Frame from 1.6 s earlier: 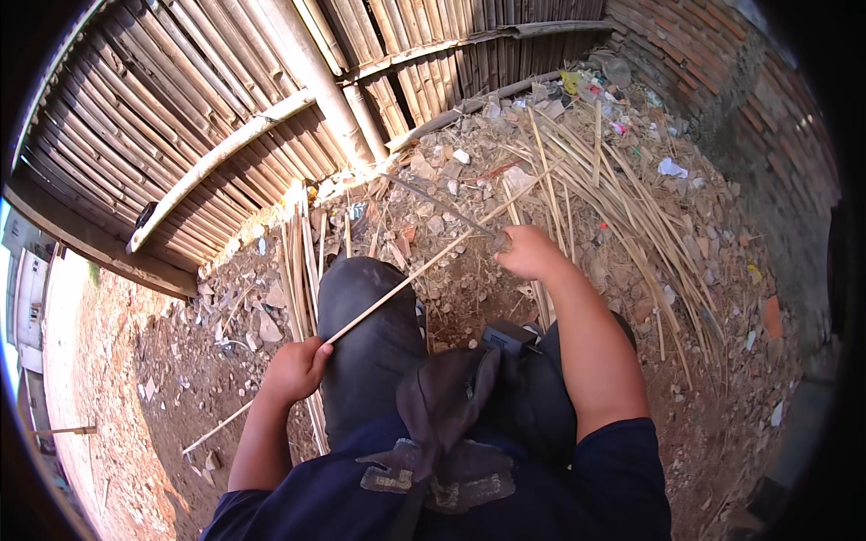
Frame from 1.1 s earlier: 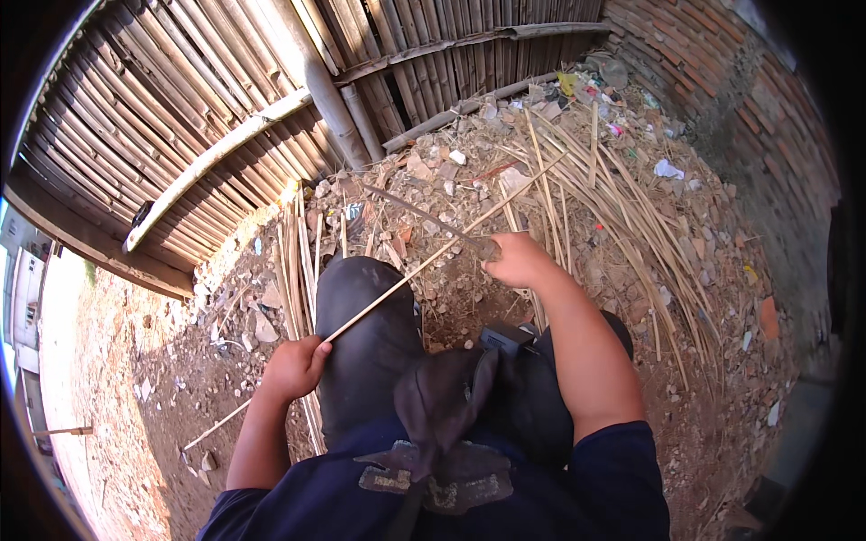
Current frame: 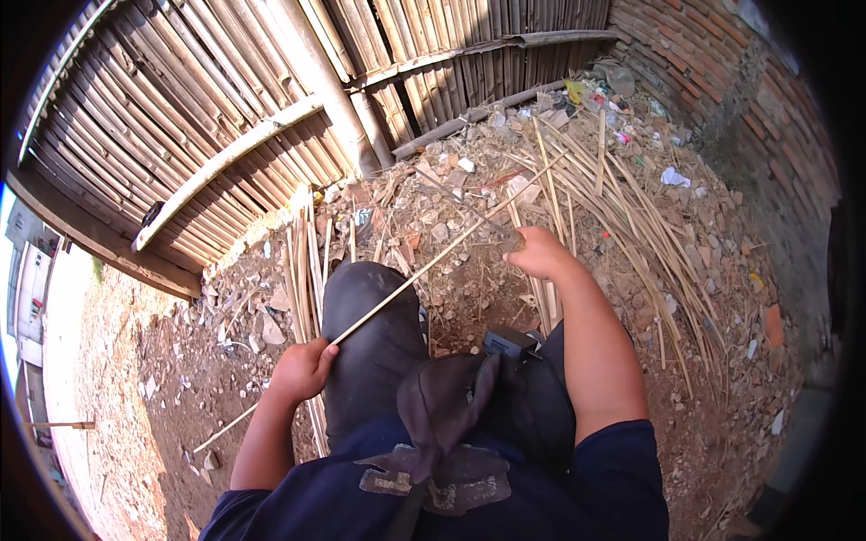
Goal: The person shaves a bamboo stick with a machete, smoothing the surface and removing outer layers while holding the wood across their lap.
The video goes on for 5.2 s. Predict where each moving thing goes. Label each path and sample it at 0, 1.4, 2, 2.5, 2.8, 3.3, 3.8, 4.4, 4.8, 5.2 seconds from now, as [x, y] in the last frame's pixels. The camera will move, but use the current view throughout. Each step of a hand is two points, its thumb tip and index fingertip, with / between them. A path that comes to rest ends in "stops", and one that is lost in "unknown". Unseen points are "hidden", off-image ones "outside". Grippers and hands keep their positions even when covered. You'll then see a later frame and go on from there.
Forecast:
long thin bamboo stick: [390, 298] [388, 308] [392, 301] [397, 301] [392, 306] [389, 300] [375, 279] [393, 276] [395, 293] [390, 294]
machete: [470, 210] [468, 209] [490, 200] [518, 195] [534, 194] [540, 179] [597, 164] [471, 188] [445, 228] [431, 241]
left hand: [334, 347]/[321, 358] [339, 351]/[321, 356] [337, 347]/[322, 353] [337, 347]/[318, 355] [333, 348]/[315, 356] [330, 356]/[319, 359] [316, 361]/[307, 362] [323, 352]/[310, 360] [327, 354]/[314, 361] [333, 349]/[319, 358]
right hand: [505, 258]/[512, 242] [512, 262]/[517, 247] [517, 253]/[523, 242] [543, 245]/[547, 234] [548, 240]/[552, 236] [541, 224]/[551, 217] [567, 213]/[572, 216] [506, 249]/[513, 237] [494, 277]/[498, 254] [481, 288]/[485, 275]

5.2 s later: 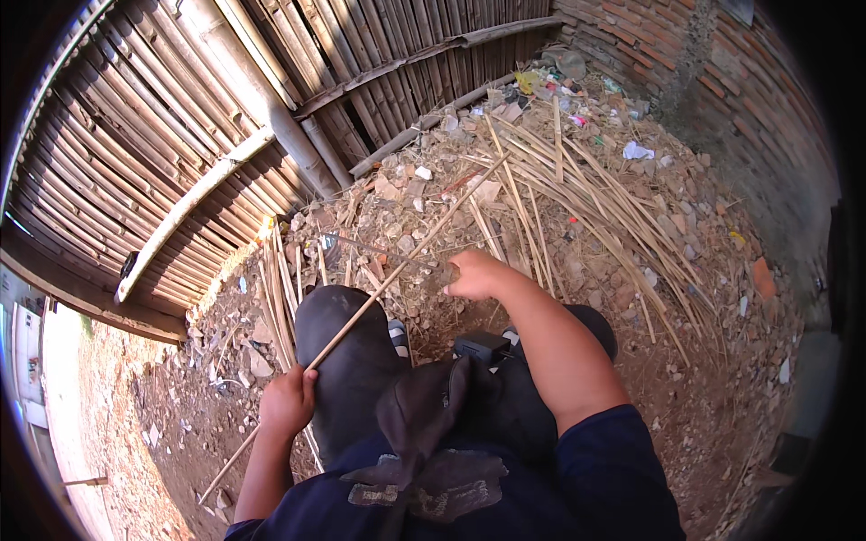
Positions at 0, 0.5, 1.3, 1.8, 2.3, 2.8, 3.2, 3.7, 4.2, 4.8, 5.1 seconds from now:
long thin bamboo stick: [360, 314] [356, 323] [359, 327] [357, 331] [358, 330] [356, 332] [356, 332] [358, 332] [361, 329] stops
machete: [392, 256] [392, 256] [430, 220] [433, 248] [445, 250] [439, 250] [440, 251] [428, 211] [416, 236] [403, 238] [405, 236]
right hand: [448, 295]/[451, 282] [462, 278]/[465, 264] [478, 266]/[482, 247] [475, 264]/[478, 245] [475, 262]/[480, 242] [474, 262]/[480, 242] [474, 263]/[481, 244] [472, 263]/[478, 244] [471, 275]/[480, 255] [459, 275]/[466, 262] [458, 277]/[463, 262]

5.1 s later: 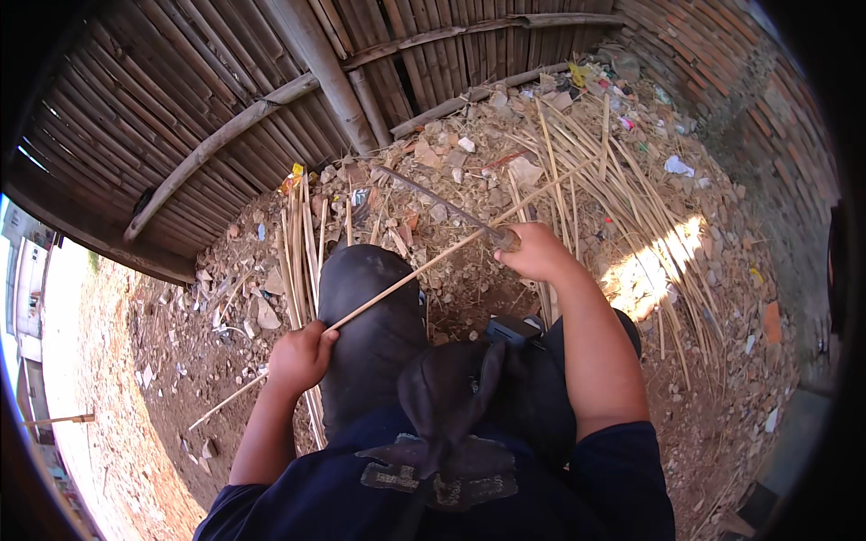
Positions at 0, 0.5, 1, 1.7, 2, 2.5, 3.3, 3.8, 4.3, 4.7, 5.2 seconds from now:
machete: [449, 206] [448, 203] [447, 202] [453, 200] [453, 200] [454, 202] [474, 190] [471, 192] [476, 183] stops
right hand: [498, 257]/[503, 242] [497, 256]/[503, 241] [498, 256]/[504, 235] [501, 257]/[503, 236] [500, 255]/[503, 234] [498, 257]/[506, 237] [514, 246]/[522, 229] stops

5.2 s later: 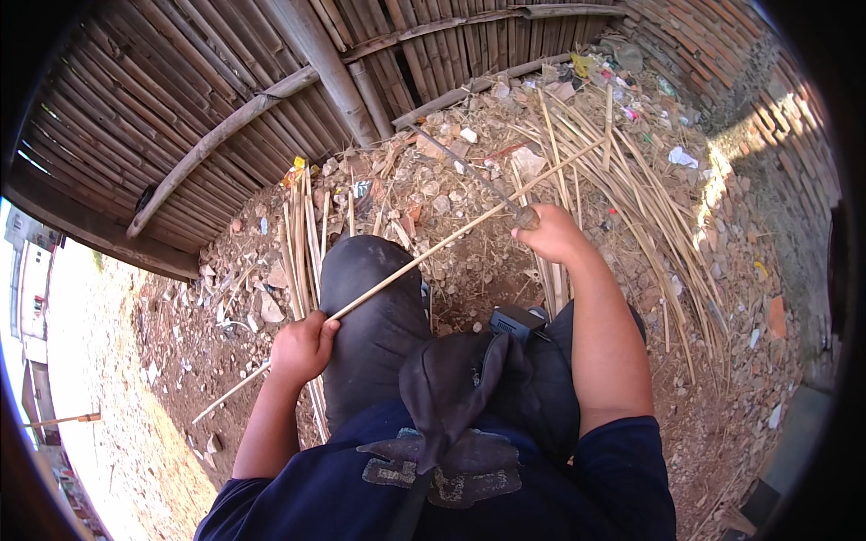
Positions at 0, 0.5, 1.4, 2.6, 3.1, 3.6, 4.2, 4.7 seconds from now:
machete: [476, 174] [476, 174] hidden [480, 174] [474, 169] [447, 194] [515, 172] [504, 172]

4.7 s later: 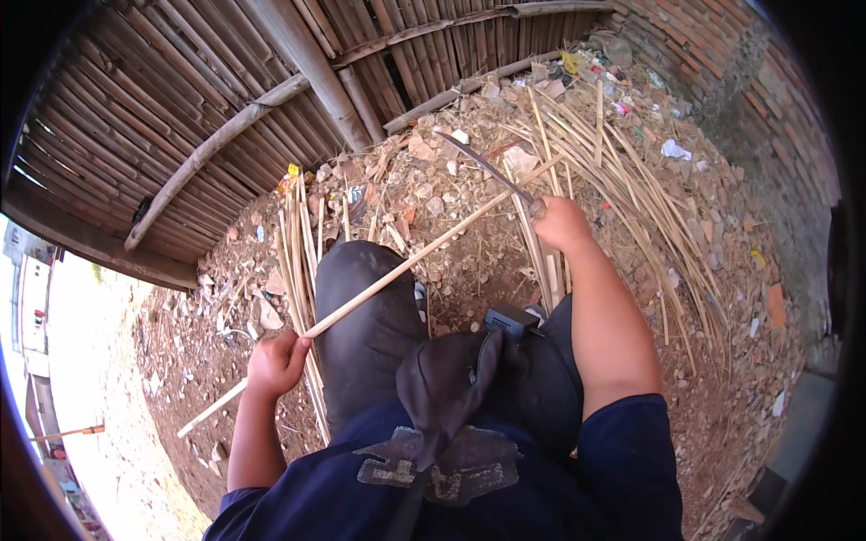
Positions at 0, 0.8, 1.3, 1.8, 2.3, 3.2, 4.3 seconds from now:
long thin bamboo stick: [375, 288] [360, 293] [350, 292] [344, 296] [351, 295] [373, 280] [373, 290]
machete: [492, 172] [490, 171] [500, 165] [512, 145] [555, 144] [429, 210] [495, 160]
left hand: [307, 340]/[293, 355] [280, 352]/[268, 368] [266, 360]/[255, 375] [262, 362]/[252, 377] [265, 364]/[255, 379] [313, 345]/[306, 354] [318, 336]/[310, 343]
right hand: [533, 221]/[535, 207] [536, 221]/[536, 208] [545, 215]/[545, 206] [548, 207]/[550, 196] [560, 200]/[567, 194] [496, 243]/[496, 227] [517, 223]/[521, 213]

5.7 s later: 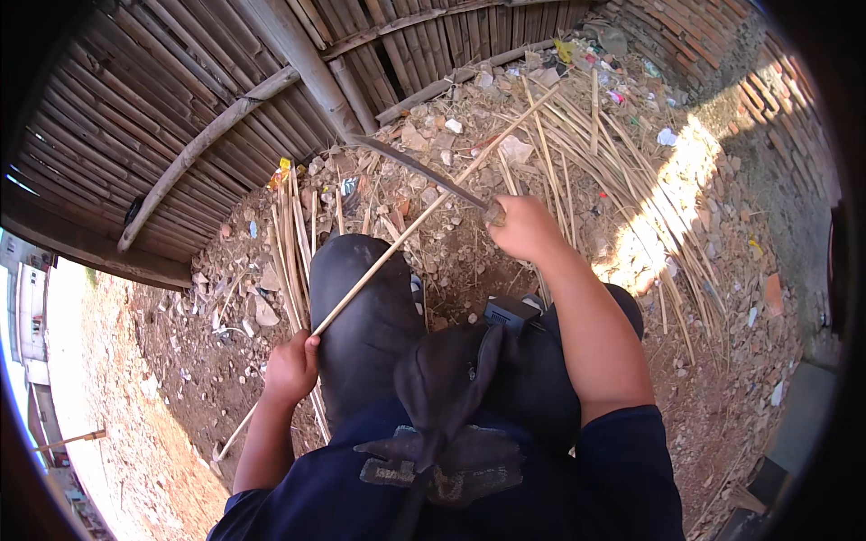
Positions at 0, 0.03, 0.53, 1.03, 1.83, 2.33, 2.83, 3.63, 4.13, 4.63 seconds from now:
machete: [432, 174] [421, 192] [426, 199] [483, 157] [469, 186] [508, 147] [461, 158] [471, 148] [440, 171] [452, 173]
left hand: [315, 336]/[307, 346] [315, 336]/[307, 346] [315, 336]/[302, 343] [314, 330]/[300, 339] [316, 330]/[303, 335] [313, 329]/[305, 337] [313, 333]/[302, 341] [310, 327]/[302, 341] [300, 337]/[295, 354] [297, 341]/[292, 355]
right hand: [496, 226]/[498, 210] [495, 231]/[497, 215] [500, 232]/[501, 220] [521, 218]/[522, 209] [510, 240]/[506, 223] [534, 200]/[537, 191] [513, 217]/[514, 202] [514, 211]/[516, 202] [510, 221]/[508, 206] [530, 219]/[525, 198]

